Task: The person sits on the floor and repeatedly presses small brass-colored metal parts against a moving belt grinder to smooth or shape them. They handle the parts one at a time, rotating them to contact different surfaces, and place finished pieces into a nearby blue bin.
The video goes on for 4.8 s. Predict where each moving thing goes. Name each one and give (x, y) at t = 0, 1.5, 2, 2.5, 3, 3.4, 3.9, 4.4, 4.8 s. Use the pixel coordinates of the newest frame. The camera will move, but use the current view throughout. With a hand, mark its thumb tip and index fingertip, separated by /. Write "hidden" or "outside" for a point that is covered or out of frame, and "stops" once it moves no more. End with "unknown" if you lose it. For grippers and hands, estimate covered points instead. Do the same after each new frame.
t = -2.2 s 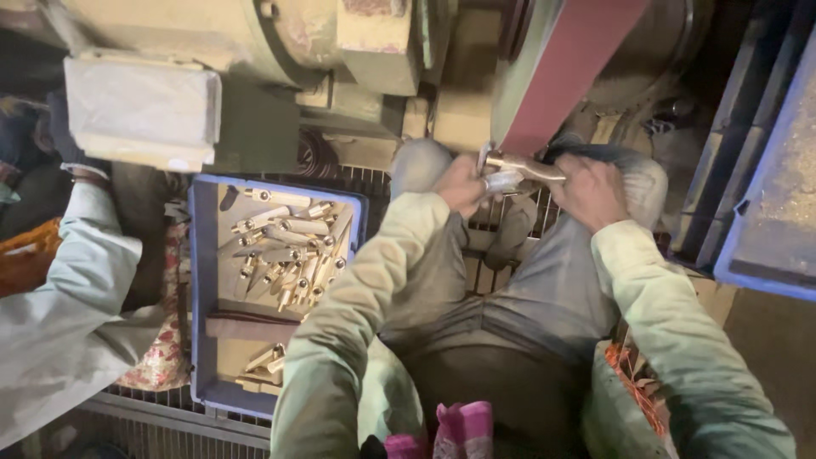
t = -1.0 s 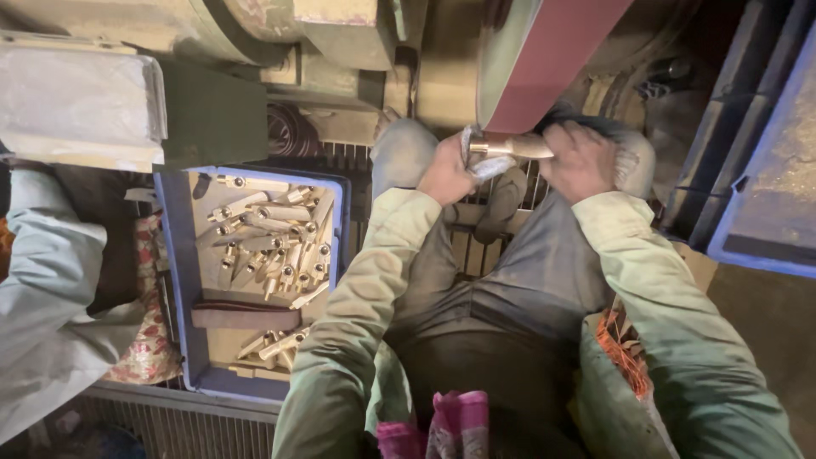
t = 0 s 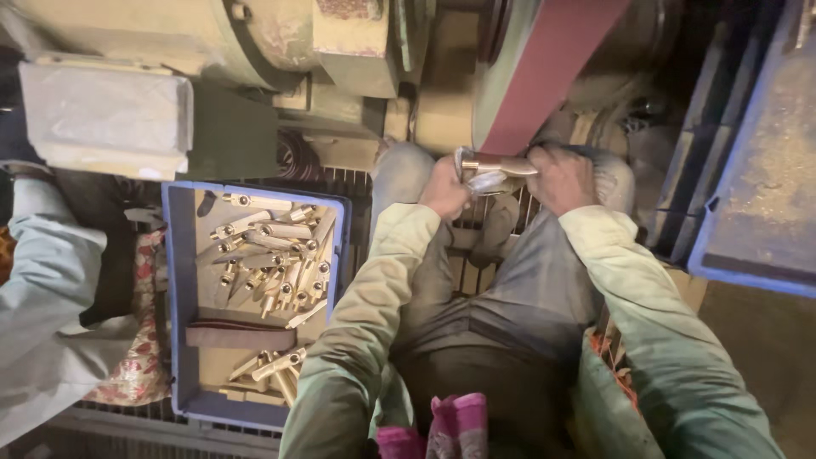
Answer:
brass lever handle: (501, 166) (526, 164) (524, 220) (531, 182) (529, 165) (524, 162) (532, 171) (482, 171) (475, 159)
left hand: (474, 185)/(480, 166) (489, 175)/(491, 167) (491, 224)/(491, 187) (481, 192)/(484, 193) (492, 175)/(497, 164) (491, 173)/(496, 164) (495, 188)/(495, 173) (458, 194)/(454, 170) (443, 177)/(452, 154)
right hand: (534, 169)/(532, 158) (534, 165)/(527, 162) (543, 243)/(545, 219) (541, 205)/(547, 197) (535, 176)/(532, 168) (528, 168)/(526, 157) (539, 194)/(538, 187) (496, 177)/(497, 163) (487, 157)/(486, 152)

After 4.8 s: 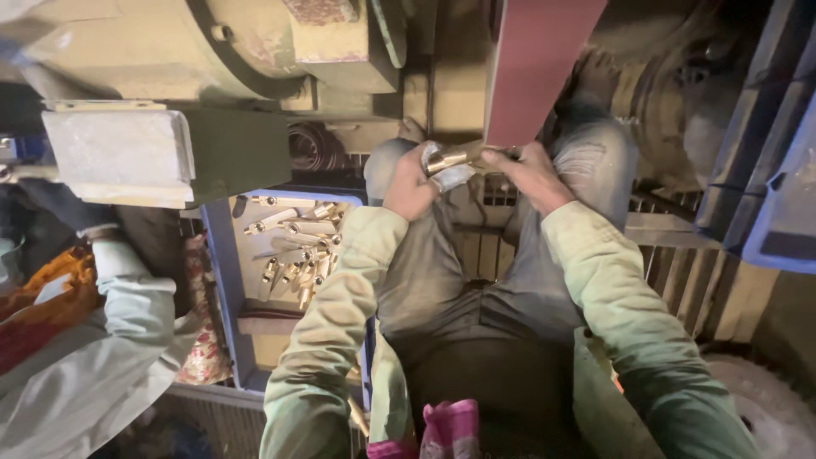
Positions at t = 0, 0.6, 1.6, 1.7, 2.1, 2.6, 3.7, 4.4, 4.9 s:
brass lever handle: (472, 157) (473, 158) (475, 178) (473, 171) (467, 157) (467, 157) (389, 164) hidden hidden
left hand: (436, 182)/(445, 156) (441, 182)/(453, 151) (452, 228)/(444, 197) (445, 211)/(441, 185) (435, 179)/(433, 147) (435, 177)/(449, 153) (346, 201)/(364, 193) (346, 228)/(348, 219) (512, 247)/(507, 219)
right hand: (485, 154)/(486, 146) (492, 152)/(490, 143) (504, 191)/(504, 183) (500, 182)/(499, 171) (487, 161)/(481, 156) (494, 153)/(488, 147) (613, 154)/(624, 143) outside (641, 269)/(651, 235)

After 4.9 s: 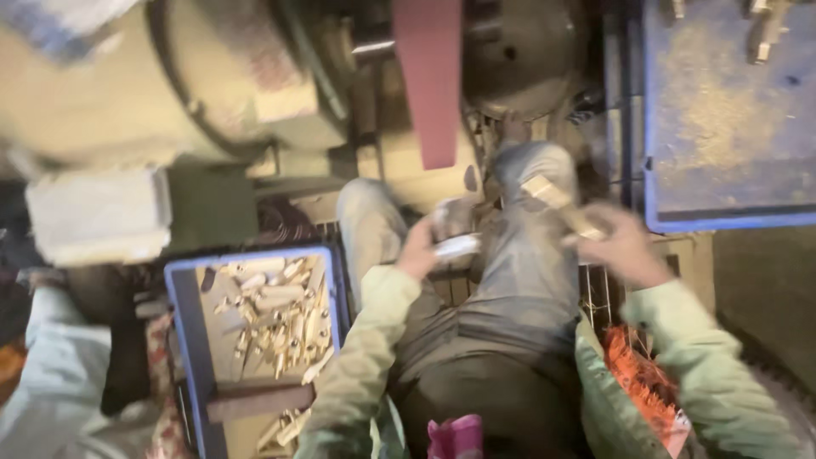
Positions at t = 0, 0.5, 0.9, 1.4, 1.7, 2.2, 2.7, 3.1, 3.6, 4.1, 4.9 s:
brass lever handle: (564, 208) (454, 186) (450, 175) (452, 178) (451, 177) (451, 180) (449, 176) (461, 191) (472, 175) (469, 163) (472, 212)
left hand: (464, 243)/(456, 221) (432, 205)/(433, 190) (435, 180)/(436, 185) (435, 187)/(435, 192) (432, 196)/(435, 183) (431, 200)/(435, 198) (433, 193)/(436, 190) (422, 207)/(428, 185) (445, 189)/(450, 182) (437, 188)/(440, 177) (446, 226)/(436, 200)
right hand: (571, 245)/(575, 219) (477, 191)/(480, 181) (462, 176)/(467, 170) (459, 184)/(469, 173) (472, 175)/(475, 169) (468, 180)/(463, 167) (470, 172)/(472, 164) (474, 208)/(477, 189) (480, 182)/(479, 184) (471, 165)/(476, 157) (493, 233)/(495, 211)

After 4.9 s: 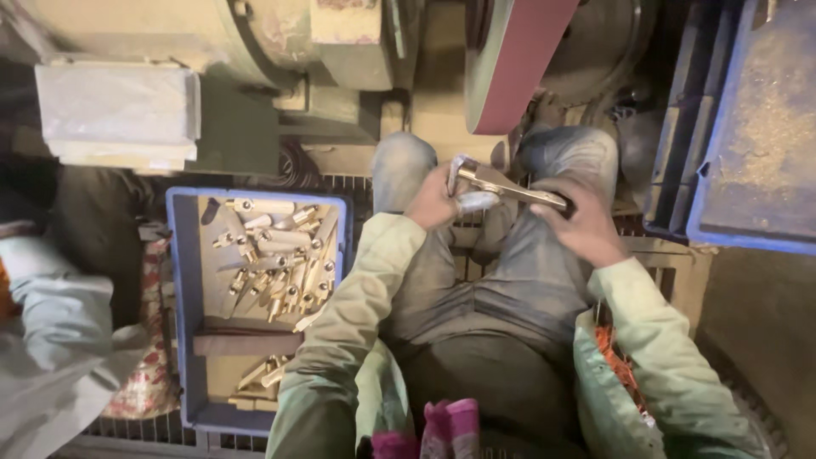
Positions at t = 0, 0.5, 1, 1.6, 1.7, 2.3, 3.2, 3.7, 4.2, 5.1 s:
brass lever handle: (513, 189) (519, 151) (513, 153) (514, 152) (518, 147) (466, 157) (463, 150) (458, 144) (473, 208) (449, 149)
left hand: (482, 200)/(473, 172) (472, 163)/(477, 162) (475, 160)/(482, 147) (477, 160)/(483, 153) (480, 152)/(486, 148) (457, 174)/(445, 156) (441, 155)/(448, 134) (437, 151)/(437, 134) (459, 237)/(454, 201) (422, 157)/(423, 131)
right hand: (534, 213)/(538, 191) (529, 168)/(532, 170) (518, 149)/(515, 141) (519, 147)/(515, 141) (521, 148)/(523, 149) (486, 159)/(486, 147) (483, 137)/(480, 136) (472, 138)/(470, 137) (506, 213)/(509, 187) (470, 141)/(463, 137)

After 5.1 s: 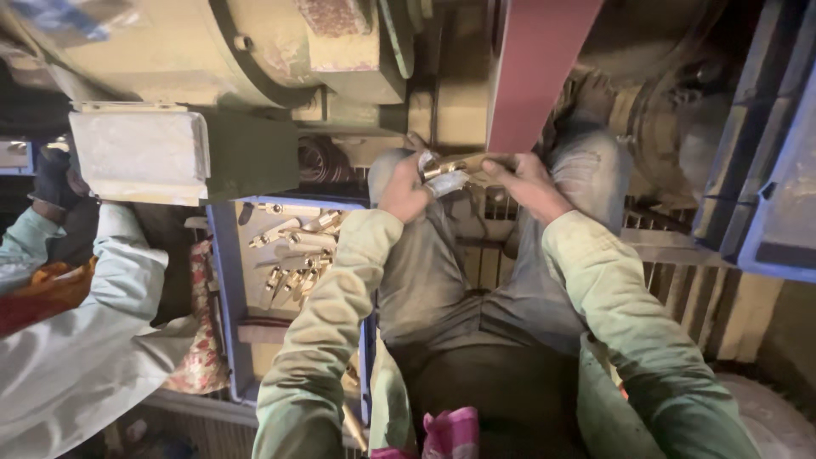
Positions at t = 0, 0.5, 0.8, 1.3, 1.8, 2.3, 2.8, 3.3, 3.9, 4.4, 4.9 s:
brass lever handle: (469, 164) (476, 165) (473, 164) (456, 168) (313, 259) (312, 274) (311, 288) stops
brass lever handle: hidden hidden hidden hidden hidden outside (575, 251) (518, 192) (514, 187) (516, 183) (520, 179)
left hand: (434, 183)/(435, 155) (449, 176)/(454, 154) (453, 175)/(448, 159) (411, 198)/(407, 170) (289, 272)/(302, 266) (333, 219)/(337, 213) (534, 282)/(531, 238) (494, 208)/(491, 186) (496, 202)/(496, 180) (502, 197)/(502, 192) (494, 188)/(499, 189)
right hand: (487, 164)/(481, 158) (502, 161)/(498, 156) (494, 161)/(491, 155) (512, 184)/(520, 169) outside outside (577, 250)/(581, 241) (532, 208)/(535, 196) (534, 192)/(543, 185) (539, 187)/(547, 183) (525, 188)/(531, 168)

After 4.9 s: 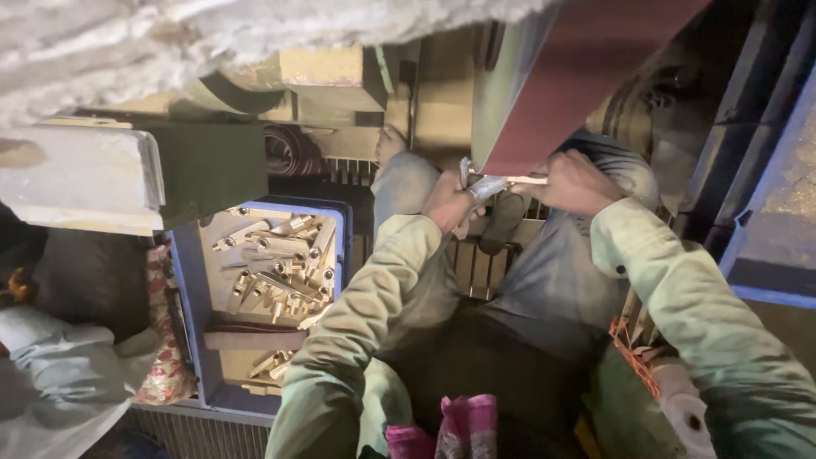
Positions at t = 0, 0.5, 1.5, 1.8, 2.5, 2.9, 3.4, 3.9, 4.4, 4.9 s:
brass lever handle: (513, 180) (504, 181) (502, 174) (499, 179) (534, 184) (528, 175) (526, 175) (526, 238) (529, 201) (529, 171)
left hand: (487, 189)/(491, 190) (492, 191)/(490, 190) (473, 187)/(483, 181) (482, 201)/(487, 182) (487, 188)/(494, 174) (492, 181)/(491, 172) (493, 183)/(491, 173) (498, 250)/(492, 213) (483, 208)/(494, 202) (495, 184)/(499, 164)
right hand: (518, 190)/(522, 169) (524, 184)/(525, 173) (522, 177)/(526, 167) (527, 178)/(530, 170) (540, 198)/(540, 202) (536, 185)/(532, 180) (535, 185)/(532, 181) (546, 261)/(555, 237) (535, 228)/(543, 210) (532, 188)/(529, 179)

